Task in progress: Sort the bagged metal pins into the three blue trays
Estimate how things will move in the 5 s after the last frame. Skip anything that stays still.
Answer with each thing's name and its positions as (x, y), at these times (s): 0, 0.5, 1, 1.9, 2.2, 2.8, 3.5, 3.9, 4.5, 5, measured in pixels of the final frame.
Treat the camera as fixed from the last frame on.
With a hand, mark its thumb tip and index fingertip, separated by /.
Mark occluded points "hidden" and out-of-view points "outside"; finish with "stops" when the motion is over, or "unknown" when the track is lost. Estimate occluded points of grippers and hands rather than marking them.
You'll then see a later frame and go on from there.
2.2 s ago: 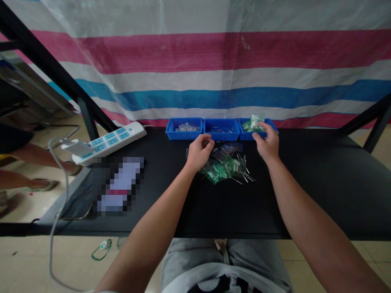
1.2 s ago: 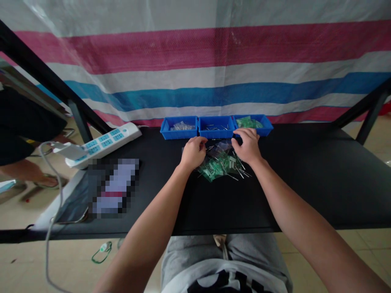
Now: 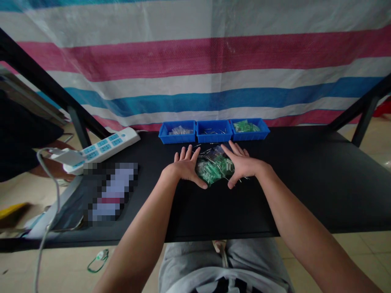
heap of green bags and metal pins: (215, 165) (212, 158) (210, 159) (213, 160) stops
left hand: (204, 187)/(199, 148) (210, 175)/(205, 147) (192, 144)/(194, 144) (197, 148)/(198, 148) (196, 149)/(198, 151) (214, 152)/(215, 152) (213, 149)/(214, 152) (214, 150)/(215, 148) (202, 146)/(205, 134) (198, 147)/(202, 143)
right hand: (226, 186)/(220, 146) (211, 169)/(212, 145) (222, 186)/(216, 146) (235, 138)/(228, 146) (229, 140)/(226, 150) (218, 150)/(219, 157) (218, 149)/(220, 150) (216, 151)/(218, 151) (223, 148)/(222, 143) (223, 149)/(221, 145)

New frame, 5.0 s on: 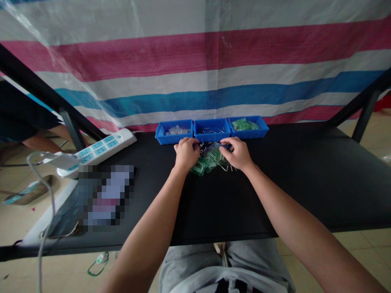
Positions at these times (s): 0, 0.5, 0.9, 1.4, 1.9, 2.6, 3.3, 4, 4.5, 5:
left hand: (196, 147)/(200, 143) (202, 152)/(203, 151) (202, 151)/(203, 151) (211, 146)/(210, 146) (210, 145)/(210, 154) (195, 135)/(192, 134) (200, 148)/(200, 149) (211, 148)/(211, 149) (210, 143)/(208, 154) (212, 147)/(211, 154)
right hand: (221, 148)/(219, 144) (221, 149)/(219, 147) (218, 153)/(216, 151) (219, 146)/(218, 155) (216, 150)/(217, 149) (222, 147)/(220, 149) (222, 147)/(221, 150) (220, 144)/(222, 154) (217, 149)/(218, 151) (216, 151)/(217, 149)

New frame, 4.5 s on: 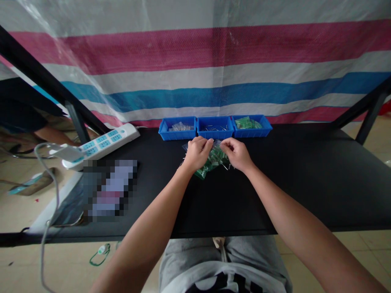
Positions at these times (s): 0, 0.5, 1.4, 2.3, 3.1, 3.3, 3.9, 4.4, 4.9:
left hand: (213, 140)/(211, 151) (215, 145)/(213, 152) (197, 132)/(197, 131) (200, 142)/(201, 140) (210, 144)/(211, 145) (219, 148)/(220, 148) (212, 139)/(211, 152) (202, 134)/(203, 134) (198, 133)/(197, 134)
right hand: (220, 146)/(220, 148) (219, 148)/(220, 147) (223, 146)/(222, 141) (226, 145)/(225, 141) (223, 144)/(222, 146) (223, 142)/(224, 153) (223, 142)/(223, 146) (225, 142)/(225, 142) (222, 146)/(221, 147)

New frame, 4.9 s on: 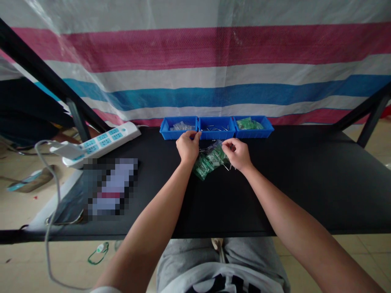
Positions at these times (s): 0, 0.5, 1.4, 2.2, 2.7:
left hand: (199, 132)/(198, 134) (200, 145)/(203, 141) (201, 150)/(201, 152) (211, 145)/(212, 144) (214, 142)/(214, 145)

